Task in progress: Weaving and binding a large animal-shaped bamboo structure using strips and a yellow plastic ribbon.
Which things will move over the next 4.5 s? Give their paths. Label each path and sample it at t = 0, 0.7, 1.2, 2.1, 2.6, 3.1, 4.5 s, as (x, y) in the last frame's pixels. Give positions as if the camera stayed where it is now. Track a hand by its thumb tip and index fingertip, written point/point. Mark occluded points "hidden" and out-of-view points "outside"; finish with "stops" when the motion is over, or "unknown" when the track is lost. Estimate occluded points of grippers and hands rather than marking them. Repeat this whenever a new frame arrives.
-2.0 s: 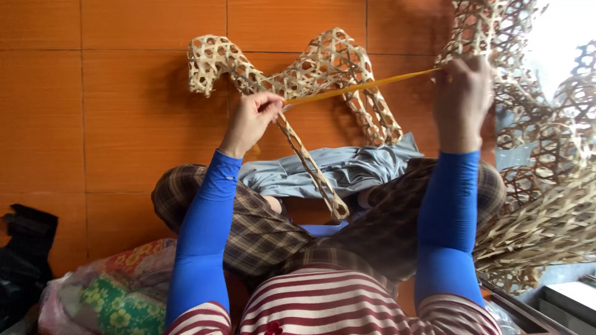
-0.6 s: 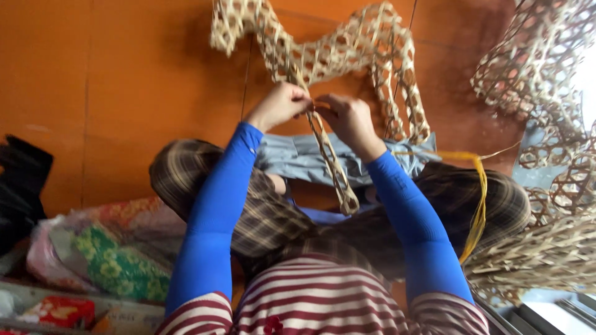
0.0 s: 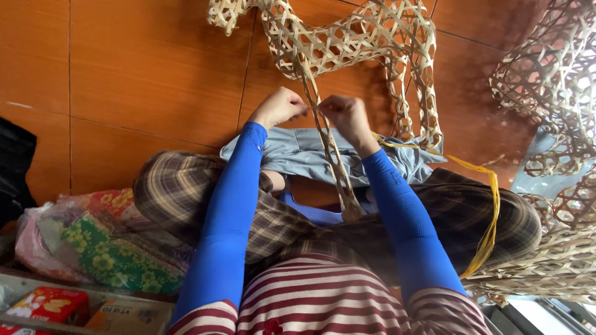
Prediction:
woven bamboo horse frame: (326, 47) (331, 42) (337, 43) (346, 74) (348, 70) (353, 67) (354, 75)
yellow plastic ribbon: (475, 168) (479, 162) (473, 160) (479, 180) (487, 174) (477, 164) (486, 172)
left hand: (306, 108)/(306, 112) (297, 96)/(301, 82) (305, 76)/(307, 79) (318, 96)/(315, 94) (323, 75)/(324, 83) (331, 85)/(334, 85) (328, 90)/(332, 87)
right hand: (321, 109)/(320, 107) (327, 76)/(329, 77) (314, 74)/(309, 73) (329, 99)/(327, 93) (332, 95)/(326, 101) (333, 81)/(326, 80) (332, 91)/(330, 84)

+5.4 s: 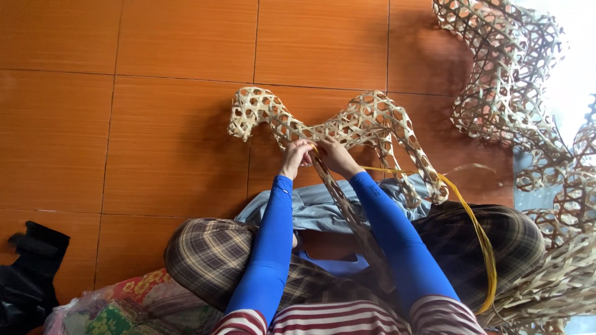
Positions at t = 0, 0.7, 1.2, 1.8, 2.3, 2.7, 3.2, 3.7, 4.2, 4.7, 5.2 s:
woven bamboo horse frame: (328, 132) (330, 136) (328, 133) (328, 134) (330, 138) (329, 135) (330, 132) (328, 127) (325, 135) (315, 137) (330, 124)
yellow plastic ribbon: (452, 186) (453, 190) (454, 191) (454, 199) (454, 201) (457, 196) (457, 194) (453, 190) (446, 184) (446, 194) (405, 195)
left hand: (311, 144)/(314, 147) (312, 143)/(312, 147) (316, 149)/(315, 147) (312, 150)/(314, 148) (311, 147)/(311, 144) (310, 149)/(304, 138) (311, 150)/(310, 150) (309, 145)/(309, 149) (316, 137)/(319, 147) (307, 145)/(302, 143) (305, 136)/(301, 135)
right hand: (315, 151)/(316, 147) (314, 147)/(313, 148) (318, 145)/(318, 148) (309, 152)/(302, 138) (311, 158)/(313, 154) (313, 155)/(316, 155) (314, 149)/(311, 148) (318, 135)/(318, 119) (331, 202)/(332, 199) (349, 182)/(353, 181) (551, 285)/(544, 286)

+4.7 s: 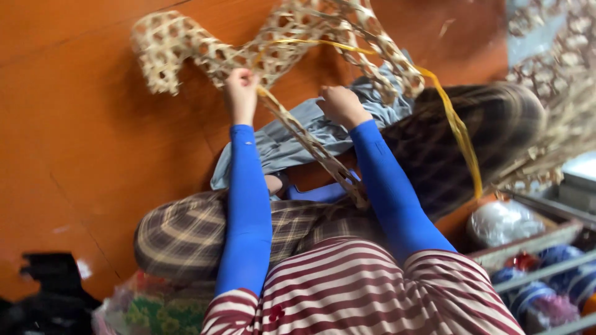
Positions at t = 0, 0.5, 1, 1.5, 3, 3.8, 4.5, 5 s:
woven bamboo horse frame: (264, 61) (289, 40) (305, 30) (276, 40) (265, 48) (253, 53) (256, 49) (259, 54)
yellow plastic ribbon: (428, 74) (386, 93) (373, 63) (404, 60) (414, 47) (419, 60) (415, 64) (415, 65)
scissors: hidden hidden hidden hidden hidden (280, 90) (297, 86) (300, 105)
bundle of woven bamboo strips: (563, 135) (585, 137) (568, 117) stops
left hand: (258, 75)/(251, 74) (251, 65)/(247, 64) (259, 64)/(257, 56) (256, 69)/(252, 61) (262, 67)/(257, 61) (252, 50)/(254, 56) (264, 43)/(272, 58) (275, 58)/(275, 69)
right hand: (317, 101)/(322, 98) (555, 137)/(548, 140) (431, 151)/(420, 162) (429, 147)/(430, 137) (556, 131)/(536, 127) (282, 108)/(285, 83) (293, 90)/(297, 78) (306, 108)/(312, 103)

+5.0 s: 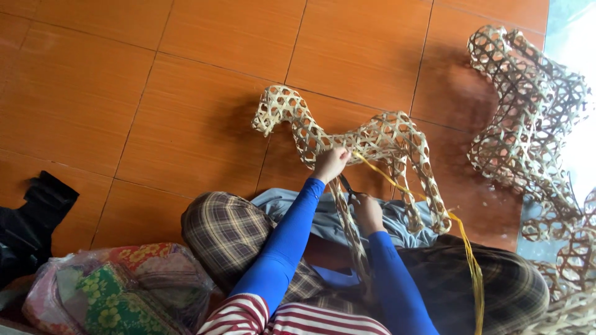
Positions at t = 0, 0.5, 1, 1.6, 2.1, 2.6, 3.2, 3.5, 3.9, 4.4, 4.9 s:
woven bamboo horse frame: (352, 144) (350, 150) (347, 147) (359, 141) (408, 73) (407, 96) (401, 112) (402, 122) (408, 131) (410, 128) (413, 124)
yellow plastic ribbon: (453, 217) (458, 226) (456, 226) (473, 234) (408, 195) (387, 196) (379, 209) (373, 209) (360, 206) (419, 217) (351, 200)
left hand: (350, 151)/(345, 158) (356, 180)/(354, 185) (319, 134)/(315, 133) (321, 129)/(314, 124) (334, 56)/(327, 43) (356, 108)/(356, 102) (354, 107)/(355, 90) unknown
right hand: (350, 198)/(356, 197) (360, 177)/(361, 171) (365, 175)/(365, 178) (376, 170)/(377, 167) (397, 137)/(396, 136) (382, 122)/(391, 95) (369, 117)/(364, 100) (367, 114)/(361, 110) (371, 111)/(370, 122) (369, 128)/(375, 109) (355, 130)/(379, 99)

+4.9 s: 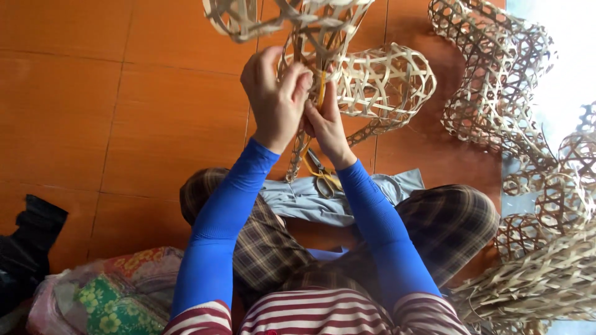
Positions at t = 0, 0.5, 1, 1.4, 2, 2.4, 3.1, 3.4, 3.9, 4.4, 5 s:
woven bamboo horse frame: (345, 79) (330, 76) (322, 72) (316, 69) (323, 68) (329, 77) (343, 86) (337, 82) (341, 81) (335, 75) (329, 71)
yellow plastic ribbon: (317, 172) (305, 168) (320, 104) (320, 81) (376, 172) (313, 168) (325, 92) (328, 92) (333, 92) (329, 112) (323, 137)
left hand: (308, 73)/(301, 67) (306, 65)/(310, 77) (293, 60)/(307, 60) (295, 62)/(306, 59) (290, 66)/(304, 70) (293, 66)/(304, 75) (312, 75)/(311, 72) (313, 77)/(313, 69) (314, 94)/(310, 91) (336, 106)/(329, 101) (326, 95)/(320, 91)
right hand: (308, 103)/(327, 70) (304, 100)/(297, 84) (335, 104)/(312, 92) (331, 98)/(333, 96) (302, 77)/(294, 79) (306, 93)/(304, 65) (314, 89)/(313, 77) (318, 90)/(320, 73) (327, 89)/(327, 80) (331, 92)/(337, 98) (332, 106)/(321, 108)

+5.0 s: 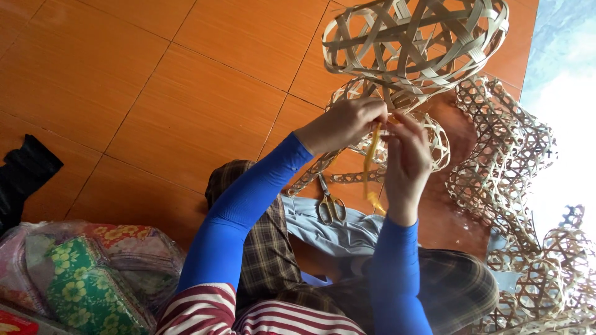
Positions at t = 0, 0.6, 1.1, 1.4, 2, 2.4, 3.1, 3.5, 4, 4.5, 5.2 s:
woven bamboo horse frame: (396, 107) (406, 117) (420, 123) (424, 124) (416, 116) (422, 119) (418, 115) (414, 111) (403, 115) (401, 110) (394, 120)
yellow plastic ribbon: (370, 163) (364, 172) (394, 176) (379, 181) (363, 178) (368, 179) (392, 186) (425, 173) (415, 166) (430, 176) (384, 178)
left hand: (381, 126)/(378, 121) (384, 131)/(383, 124) (396, 122)/(404, 115) (390, 117)/(395, 113) (399, 135)/(391, 134) (388, 129)/(391, 129) (393, 125)/(396, 120) (390, 126)/(393, 121) (384, 116)/(394, 92) (383, 119)/(385, 108) (379, 110)/(371, 112)
right hand: (392, 138)/(381, 136) (386, 130)/(391, 131) (411, 125)/(412, 110) (404, 124)/(409, 123) (415, 133)/(410, 134) (410, 126)/(409, 124) (392, 131)/(399, 132) (395, 131)/(408, 106) (389, 122)/(392, 117) (393, 118)/(390, 114) (348, 145)/(364, 122)

